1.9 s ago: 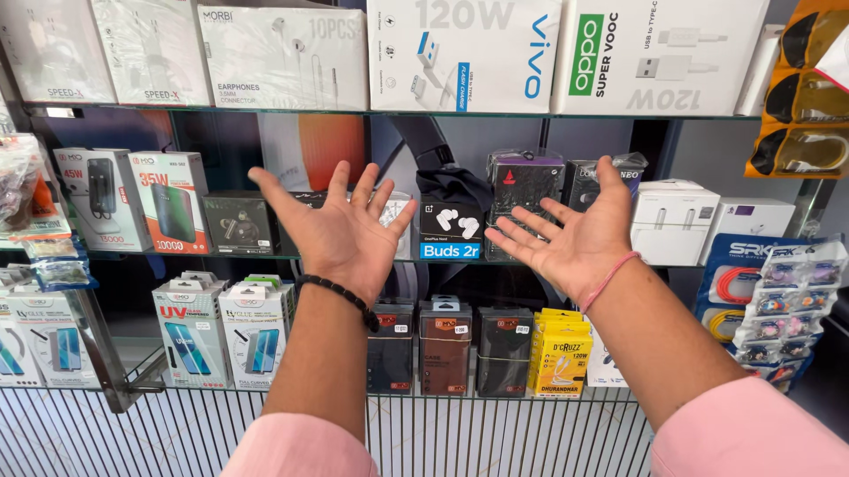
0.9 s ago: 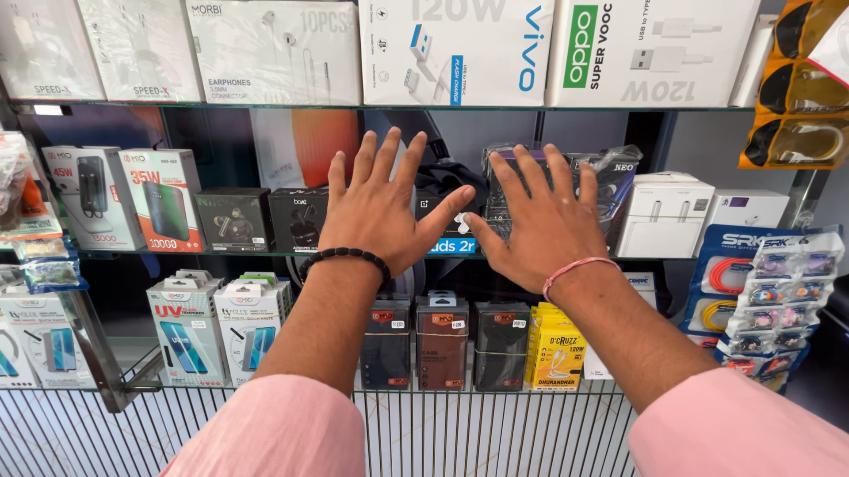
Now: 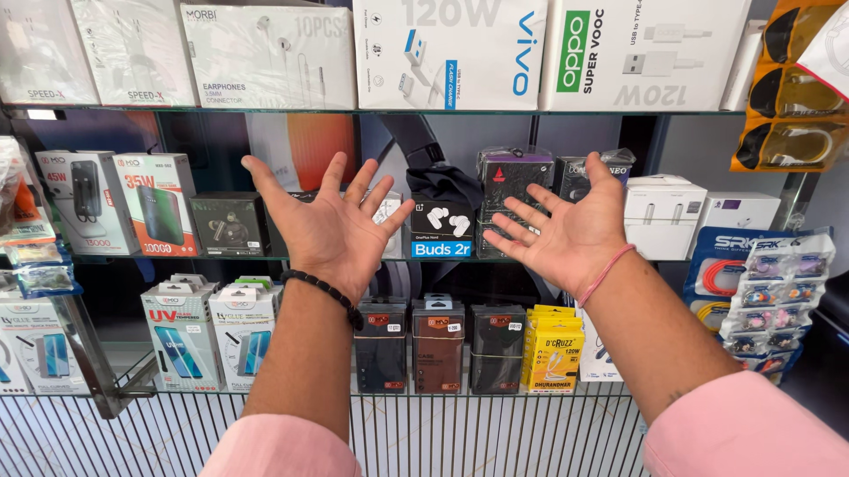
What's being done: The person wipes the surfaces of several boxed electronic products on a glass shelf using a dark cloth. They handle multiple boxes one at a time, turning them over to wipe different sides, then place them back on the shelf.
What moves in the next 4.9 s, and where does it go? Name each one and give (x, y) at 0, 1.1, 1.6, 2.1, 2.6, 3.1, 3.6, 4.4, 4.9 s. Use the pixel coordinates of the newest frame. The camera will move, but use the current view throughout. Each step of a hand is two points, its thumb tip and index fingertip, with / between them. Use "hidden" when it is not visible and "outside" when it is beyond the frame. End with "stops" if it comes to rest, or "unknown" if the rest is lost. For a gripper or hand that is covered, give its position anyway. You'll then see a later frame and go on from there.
dark navy cloth: (443, 184) (443, 184) (429, 176) (490, 231) (635, 215) (789, 226) outside (803, 229) (804, 232)
blue SRK display cards of cables and accessories: (753, 307) (753, 307) (753, 307) (753, 307) (753, 307) (753, 307) (753, 307) outside outside
left hand: (247, 170)/(339, 163) (401, 232)/(359, 203) (397, 203)/(361, 183) (489, 189)/(481, 177) (596, 189)/(588, 158) (767, 270)/(735, 226) (749, 286)/(706, 268) (745, 253)/(743, 254) (747, 245)/(722, 230)
right hand: (595, 153)/(527, 189) (449, 196)/(477, 167) (445, 181)/(456, 176) (513, 128)/(510, 138) (612, 244)/(596, 252) (757, 240)/(754, 227) (823, 221)/(836, 204) (761, 234)/(752, 194) (767, 242)/(753, 220)

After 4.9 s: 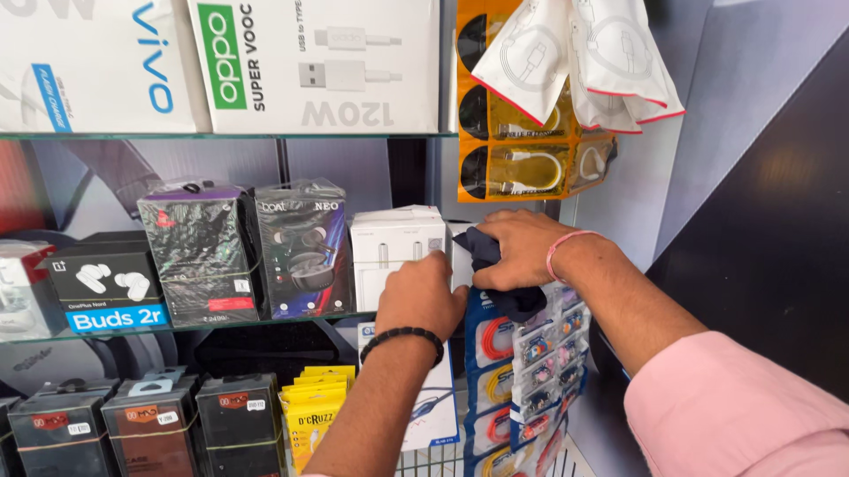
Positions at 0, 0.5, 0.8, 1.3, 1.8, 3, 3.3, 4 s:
dark navy cloth: (501, 276) (508, 276) (522, 276) (555, 253) (525, 264) (561, 281) (544, 303) (568, 200)
white earbuds box with purple label: (462, 257) (473, 258) (487, 265) (491, 264) (497, 264) (490, 244) (509, 248) (511, 280)
blue SRK display cards of cables and accessories: (528, 371) (536, 373) (535, 377) (552, 379) (563, 422) (523, 394) stops
left hand: (465, 291)/(444, 273) (472, 300)/(447, 261) (482, 292)/(453, 243) (503, 255)/(465, 230) (484, 238)/(472, 232) (477, 216)/(466, 227) (496, 223)/(483, 234) (524, 268)/(493, 245)
right hand: (483, 286)/(487, 257) (502, 294)/(499, 244) (512, 296)/(507, 244) (532, 257)/(552, 216) (508, 273)/(523, 236) (554, 266)/(547, 240) (573, 264)/(540, 254) (559, 231)/(552, 184)

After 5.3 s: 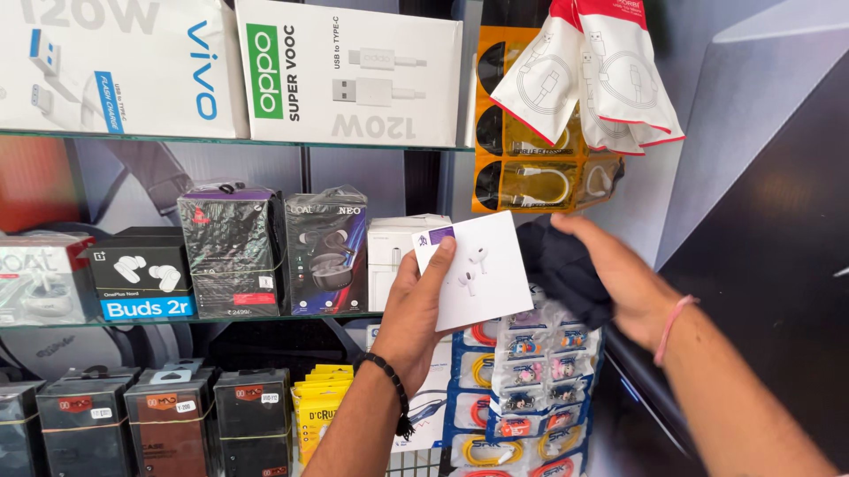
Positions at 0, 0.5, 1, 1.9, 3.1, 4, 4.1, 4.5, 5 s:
dark navy cloth: (562, 269) (535, 265) (494, 276) (419, 295) (537, 350) (531, 369) (530, 371) (532, 289) (540, 351)
white earbuds box with purple label: (475, 270) (476, 254) (462, 277) (469, 265) (466, 297) (472, 313) (475, 311) (471, 302) (459, 301)
left hand: (446, 245)/(458, 250) (501, 253)/(424, 243) (413, 233)/(474, 239) (401, 234)/(476, 258) (431, 262)/(461, 259) (455, 303)/(453, 310) (453, 307)/(453, 301) (448, 306)/(449, 288) (434, 311)/(444, 307)
right hand: (548, 229)/(531, 251) (486, 290)/(513, 279) (496, 266)/(515, 252) (416, 319)/(424, 295) (529, 282)/(515, 284) (511, 313)/(497, 319) (509, 312)/(495, 320) (546, 279)/(540, 262) (561, 313)/(556, 317)

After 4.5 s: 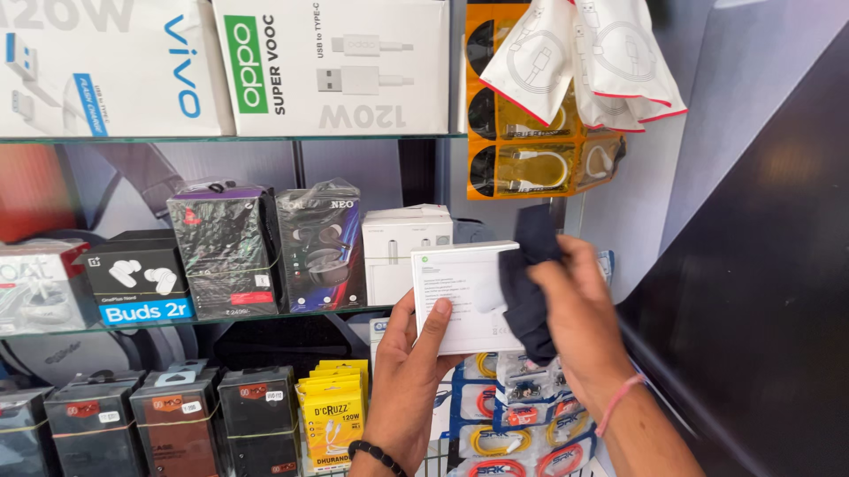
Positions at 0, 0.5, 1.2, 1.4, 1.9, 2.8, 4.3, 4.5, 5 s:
dark navy cloth: (531, 282) (542, 345) (486, 397) (532, 347) (537, 321) (523, 349) (503, 312) (535, 282) (524, 348)
white earbuds box with purple label: (467, 298) (455, 298) (469, 283) (475, 281) (464, 287) (442, 316) (471, 334) (487, 342) (456, 342)
left hand: (443, 304)/(445, 285) (429, 309)/(441, 305) (445, 294)/(446, 295) (455, 298)/(448, 293) (443, 286)/(438, 267) (399, 312)/(432, 321) (512, 395)/(444, 276) (509, 416)/(465, 297) (431, 334)/(451, 324)
right hand: (545, 271)/(539, 254) (563, 306)/(558, 310) (485, 376)/(487, 364) (556, 338)/(560, 330) (543, 300)/(548, 285) (517, 296)/(492, 304) (490, 307)/(493, 293) (504, 256)/(501, 259) (489, 329)/(486, 328)

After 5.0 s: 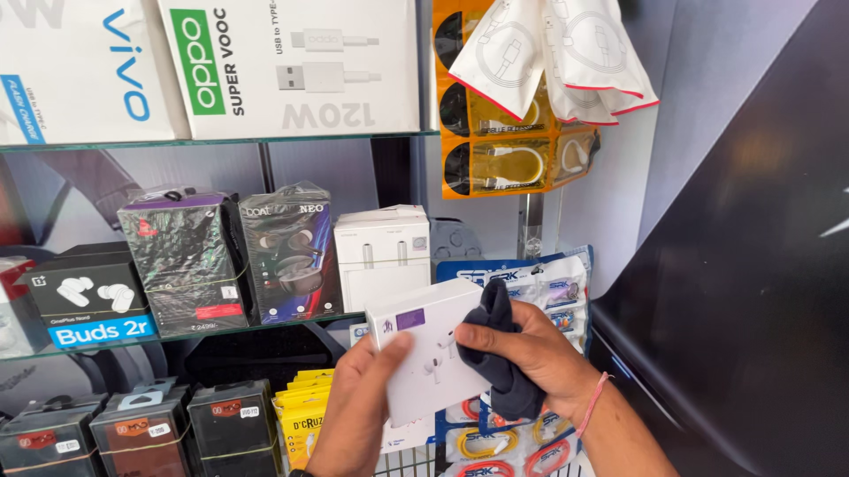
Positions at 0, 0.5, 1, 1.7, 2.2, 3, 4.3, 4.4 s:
dark navy cloth: (501, 351) (486, 323) (522, 319) (561, 318) (540, 279) (525, 283) (511, 271) (513, 272)
white earbuds box with purple label: (431, 348) (364, 319) (399, 305) (489, 265) (481, 258) (478, 257) (470, 257) (471, 255)
blue SRK display cards of cables and accessories: (517, 371) (517, 371) (508, 369) (533, 355) (506, 346) (504, 348) (495, 347) (496, 349)
left hand: (403, 342)/(426, 329) (354, 325)/(344, 303) (388, 310)/(375, 293) (485, 260)/(464, 251) (481, 259)/(455, 249) (469, 290)/(435, 252) (455, 304)/(457, 316) (455, 301)/(456, 311)
right hand: (465, 333)/(462, 332) (455, 319)/(483, 239) (492, 330)/(513, 290) (506, 285)/(518, 293) (490, 264)/(504, 220) (487, 262)/(504, 214) (484, 260)/(508, 227) (482, 259)/(508, 226)

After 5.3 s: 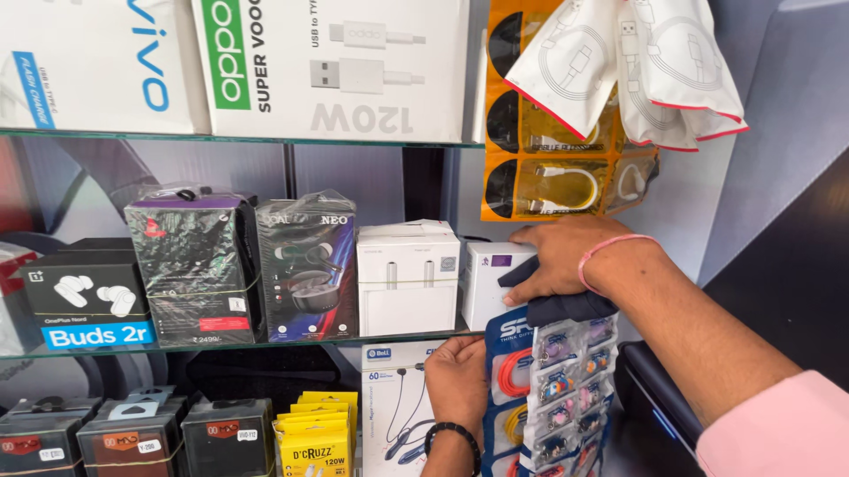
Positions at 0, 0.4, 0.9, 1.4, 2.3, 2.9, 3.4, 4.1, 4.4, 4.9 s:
dark navy cloth: (554, 298) (563, 293) (574, 290) (563, 299) (468, 267) (479, 276) (487, 306) (519, 426) (542, 468) (488, 452)
rubber-banded bundle of white cable boxes: (409, 278) (409, 278) (409, 278) (409, 278) (412, 281) (414, 292) (417, 309) (427, 422) (403, 470) (400, 466)
blue SRK display cards of cables and accessories: (548, 397) (547, 405) (560, 418) (539, 428) stops
left hand: (490, 339)/(490, 337) (488, 337)/(488, 334) (486, 344)/(483, 339) (483, 356)/(476, 361) (410, 374)/(393, 369) (406, 371)/(389, 371) (408, 380)/(386, 367) outside/(357, 380) outside/(361, 403) outside/(353, 421)
right hand: (512, 307)/(518, 240) (514, 288)/(518, 238) (524, 280)/(518, 241) (507, 284)/(511, 220) (422, 312)/(445, 225) (436, 317)/(459, 241) (442, 347)/(460, 261) outside/(471, 354) (462, 425)/(472, 374) (471, 446)/(477, 398)

